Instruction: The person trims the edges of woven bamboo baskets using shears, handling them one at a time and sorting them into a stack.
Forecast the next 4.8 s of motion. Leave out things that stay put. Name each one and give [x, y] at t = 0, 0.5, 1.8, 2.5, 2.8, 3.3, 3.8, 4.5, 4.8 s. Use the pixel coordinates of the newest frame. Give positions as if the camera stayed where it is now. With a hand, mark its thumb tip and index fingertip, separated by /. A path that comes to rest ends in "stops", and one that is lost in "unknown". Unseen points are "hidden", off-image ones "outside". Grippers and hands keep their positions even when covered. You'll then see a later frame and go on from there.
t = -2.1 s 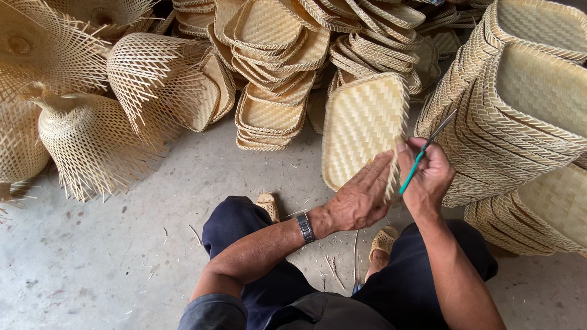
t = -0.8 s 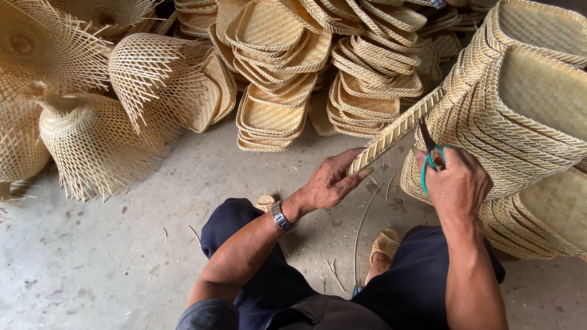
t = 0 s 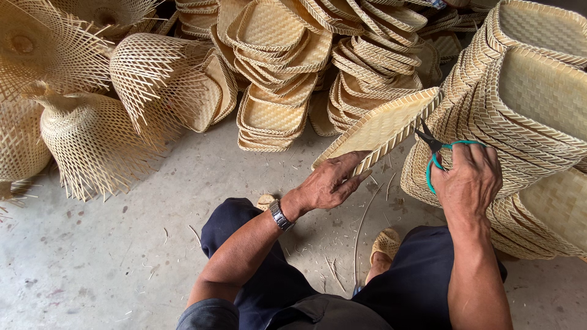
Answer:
shears with teal handles: [436, 147] [440, 150] [497, 146] [474, 147] [431, 146] [416, 150] [469, 151] [484, 138] [461, 142]
square woven bamboo tray: [381, 132] [379, 131] [389, 145] [379, 154] [363, 146] [356, 162] [374, 132] [381, 118] [351, 90]
left hand: [362, 179]/[370, 155] [359, 177]/[367, 157] [321, 133]/[321, 111] [331, 129]/[335, 130] [343, 142]/[334, 133] [346, 149]/[337, 138] [304, 110]/[312, 113] [297, 107]/[313, 99] [276, 102]/[290, 91]
right hand: [436, 153]/[454, 152] [434, 154]/[444, 168] [466, 158]/[463, 156] [450, 153]/[457, 149] [415, 160]/[444, 154] [411, 158]/[435, 160] [451, 147]/[449, 153] [461, 137]/[461, 158] [436, 151]/[430, 147]

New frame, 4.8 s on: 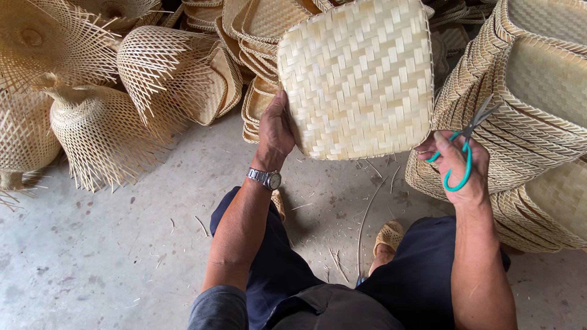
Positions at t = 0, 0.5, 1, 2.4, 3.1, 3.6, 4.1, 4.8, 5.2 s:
shears with teal handles: [468, 132] [456, 133] [454, 133] outside outside outside outside [488, 228] [425, 203]
square woven bamboo tray: [356, 79] [359, 75] [367, 71] outside outside [572, 195] [557, 203] stops
left hand: [280, 92]/[294, 80] [299, 94]/[303, 78] [359, 163]/[372, 147] [368, 163]/[385, 144] [359, 174]/[365, 161] [344, 175]/[349, 162] [335, 182]/[341, 167] [286, 126]/[271, 110] [275, 112]/[254, 125]
right hand: [442, 141]/[435, 137] [433, 132]/[436, 133] [431, 130]/[434, 139] outside outside outside outside [473, 211]/[473, 209] [417, 188]/[417, 188]

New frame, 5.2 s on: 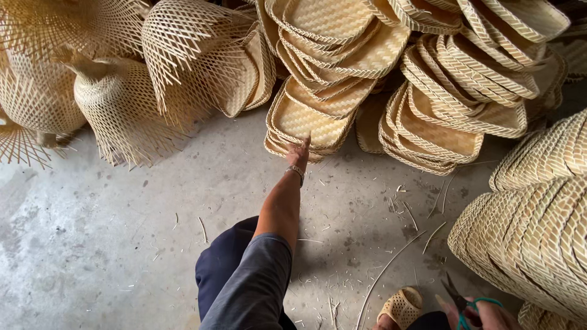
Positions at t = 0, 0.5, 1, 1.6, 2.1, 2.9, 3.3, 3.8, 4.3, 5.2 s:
shears with teal handles: [463, 305] [447, 302] [450, 315] outside [457, 266] [487, 287] [554, 316] outside outside outside
square woven bamboo tray: [308, 118] [314, 123] [361, 214] [414, 172] [445, 187] [375, 196] [454, 179] [505, 180] [489, 202] [433, 179]
left hand: [311, 128]/[287, 134] [318, 158]/[306, 162] [347, 238]/[339, 236] [318, 183]/[323, 158] [210, 117]/[221, 95] [382, 265]/[378, 175] [352, 282]/[366, 261] [281, 172]/[294, 140] [313, 200]/[311, 152] [283, 171]/[306, 170]
right hand: [460, 283]/[460, 280] [444, 305]/[454, 285] [436, 309]/[461, 311] [539, 302]/[548, 297] [463, 255]/[467, 270] [441, 269]/[452, 301] [498, 280]/[509, 288] [540, 309]/[565, 286] [524, 324]/[552, 294] outside

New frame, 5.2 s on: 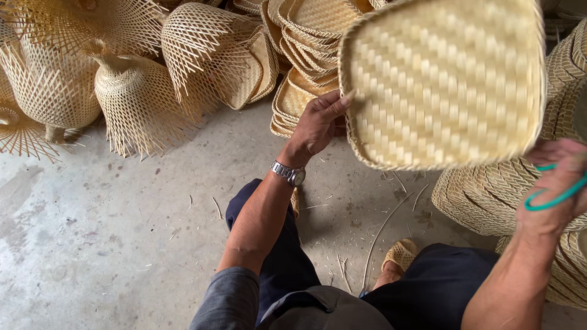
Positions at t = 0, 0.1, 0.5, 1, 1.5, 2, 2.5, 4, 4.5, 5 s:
shears with teal handles: [559, 185] [561, 194] [441, 172] [415, 163] [410, 162] [405, 159] [403, 159] [406, 149] [401, 156] [403, 149]
square woven bamboo tray: [442, 81] [433, 66] [425, 52] [441, 57] [456, 67] [443, 57] [418, 46] [427, 48] stops
left hand: [345, 97]/[357, 99] [339, 94]/[350, 94] [339, 98]/[348, 89] [352, 110]/[358, 99] [361, 115]/[370, 100] [352, 111]/[357, 98] [337, 101]/[340, 97] [341, 104]/[343, 99] [338, 104]/[341, 99] [340, 103]/[336, 107]
right hand: [567, 165]/[553, 163] [577, 170]/[556, 163] [425, 183]/[450, 183] [417, 177]/[437, 179] [417, 174]/[433, 179] [409, 176]/[425, 171] [394, 173]/[422, 172] [398, 167]/[429, 169] [395, 169]/[422, 173] [396, 168]/[428, 168]

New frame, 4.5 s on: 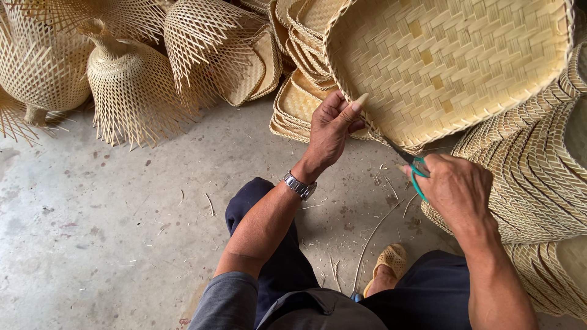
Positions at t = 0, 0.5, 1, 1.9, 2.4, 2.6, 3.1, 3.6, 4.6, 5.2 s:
shears with teal handles: [412, 161] [414, 155] [414, 152] [433, 181] [435, 175] [436, 173] [426, 169] [481, 142] [541, 119] [520, 127]
square woven bamboo tray: [445, 59] [448, 57] [447, 54] [432, 38] [429, 41] [416, 48] [392, 65] [397, 78] [434, 68] [409, 99]
left hand: [357, 106]/[359, 101] [359, 105]/[354, 108] [357, 99]/[354, 101] [334, 92]/[342, 81] [339, 92]/[341, 94] [340, 93]/[342, 96] [337, 90]/[340, 100] [347, 97]/[344, 107] [392, 158]/[392, 140] [399, 147]/[413, 129]
right hand: [405, 173]/[432, 179] [407, 172]/[439, 174] [411, 166]/[437, 173] [412, 191]/[434, 175] [411, 185]/[435, 176] [412, 183]/[435, 175] [409, 179]/[436, 173] [460, 135]/[458, 140] [511, 116]/[506, 108] [497, 125]/[487, 122]

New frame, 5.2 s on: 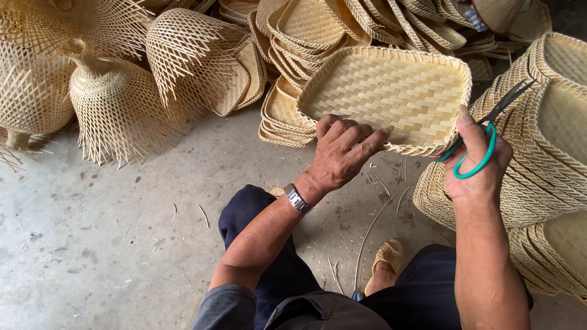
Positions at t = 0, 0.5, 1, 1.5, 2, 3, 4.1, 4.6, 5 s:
shears with teal handles: [488, 120] [457, 152] [443, 145] [437, 139] [436, 140] [466, 129] [497, 140] [509, 144] [512, 145]
square woven bamboo tray: [385, 101] [383, 118] [397, 126] [373, 132] [374, 140] [368, 120] [420, 91] [434, 83] [437, 81]
left hand: [380, 147]/[391, 128] [370, 133]/[370, 106] [367, 129]/[368, 106] [366, 132]/[364, 109] [367, 133]/[362, 111] [363, 132]/[359, 114] [319, 103]/[329, 92] [321, 104]/[329, 90] [321, 106]/[330, 87]
right hand: [468, 119]/[459, 118] [436, 152]/[453, 157] [438, 155]/[462, 157] [446, 148]/[465, 155] [444, 152]/[465, 156] [440, 142]/[459, 153] [470, 145]/[471, 147] [475, 145]/[478, 144] [477, 146]/[479, 152]

